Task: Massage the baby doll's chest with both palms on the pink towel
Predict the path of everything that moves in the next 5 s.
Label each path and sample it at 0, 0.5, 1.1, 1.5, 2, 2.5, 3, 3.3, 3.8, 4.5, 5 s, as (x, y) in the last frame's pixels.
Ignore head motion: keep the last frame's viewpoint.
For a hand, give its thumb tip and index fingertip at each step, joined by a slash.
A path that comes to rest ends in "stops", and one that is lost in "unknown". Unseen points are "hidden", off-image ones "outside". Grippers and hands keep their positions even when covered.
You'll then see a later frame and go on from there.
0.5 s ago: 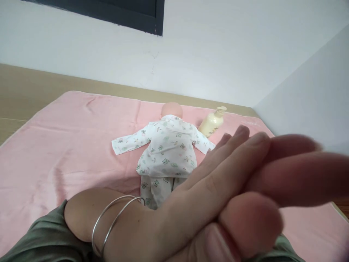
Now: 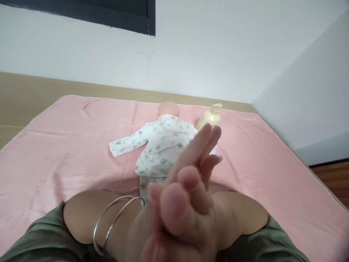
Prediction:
baby doll in white patterned pajamas: (161, 167) (161, 167) (169, 168) stops

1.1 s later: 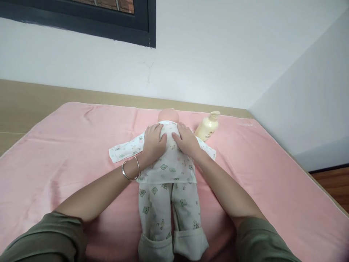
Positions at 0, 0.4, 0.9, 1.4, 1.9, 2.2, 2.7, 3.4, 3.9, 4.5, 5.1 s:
left hand: (164, 134)/(165, 126) (161, 134)/(163, 126) (161, 136)/(164, 128) (161, 135)/(165, 127) (161, 135)/(165, 128) (163, 135)/(166, 129) (168, 139)/(165, 131) (168, 139)/(167, 132) (166, 140)/(165, 141) unknown
right hand: (172, 134)/(174, 125) (166, 140)/(163, 129) (166, 142)/(161, 130) (167, 141)/(162, 130) (166, 142)/(163, 131) (169, 133)/(174, 122) (173, 133)/(173, 131) (172, 132)/(173, 128) (171, 132)/(174, 126) (172, 133)/(171, 128) (171, 135)/(171, 129)

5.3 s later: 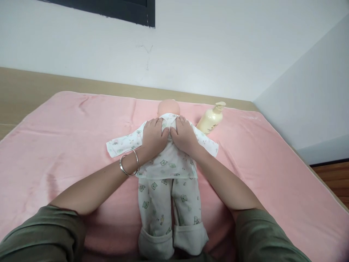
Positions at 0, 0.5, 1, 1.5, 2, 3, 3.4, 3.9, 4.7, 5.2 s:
left hand: (165, 127)/(165, 123) (162, 125)/(164, 130) (165, 129)/(167, 129) (170, 134)/(170, 127) (169, 131)/(166, 123) (164, 126)/(164, 124) (163, 126)/(164, 128) (166, 130)/(168, 128) (162, 125)/(163, 130) (164, 128)/(164, 132)
right hand: (172, 127)/(174, 119) (167, 135)/(170, 122) (171, 130)/(174, 120) (174, 124)/(175, 118) (175, 124)/(175, 118) (173, 125)/(176, 117) (171, 131)/(174, 124) (173, 125)/(175, 125) (169, 131)/(172, 122) (170, 130)/(174, 125)

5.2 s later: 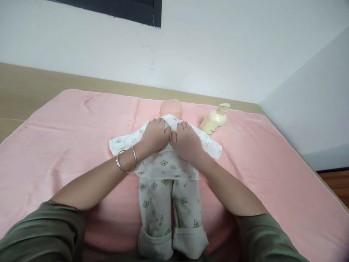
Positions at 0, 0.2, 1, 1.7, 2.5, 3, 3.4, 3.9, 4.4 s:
left hand: (166, 128)/(167, 132) (166, 127)/(167, 129) (166, 128)/(168, 121) (165, 128)/(166, 119) (165, 127)/(169, 123) (201, 102)/(210, 108) (214, 81)/(224, 94) (206, 100)/(215, 103) (178, 99)/(192, 102)
right hand: (173, 130)/(177, 125) (173, 132)/(174, 131) (173, 128)/(169, 118) (174, 128)/(169, 120) (173, 129)/(166, 123) (233, 98)/(232, 80) (222, 96)/(227, 81) (212, 101)/(213, 103) (206, 104)/(217, 101)

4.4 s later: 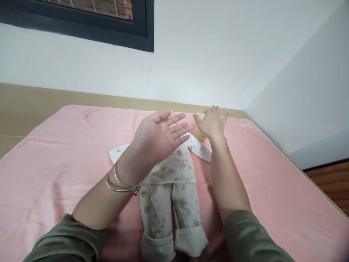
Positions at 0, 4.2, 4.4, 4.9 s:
left hand: (172, 112)/(183, 113) (152, 125)/(180, 108) (163, 115)/(165, 106) (161, 127)/(165, 126)
right hand: (196, 113)/(206, 110) (179, 147)/(171, 114) (165, 135)/(157, 123) (164, 137)/(159, 127)

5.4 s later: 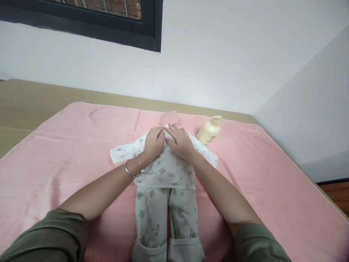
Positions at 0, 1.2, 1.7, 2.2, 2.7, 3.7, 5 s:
left hand: (163, 132)/(167, 129) (159, 132)/(164, 131) (160, 132)/(164, 131) (160, 133)/(165, 130) (164, 134)/(164, 131) (170, 145)/(171, 141) (163, 135)/(165, 137)
right hand: (166, 137)/(164, 128) (170, 139)/(174, 129) (171, 137)/(174, 126) (167, 138)/(162, 130) (170, 140)/(176, 131) (174, 138)/(174, 140) (170, 137)/(174, 131)

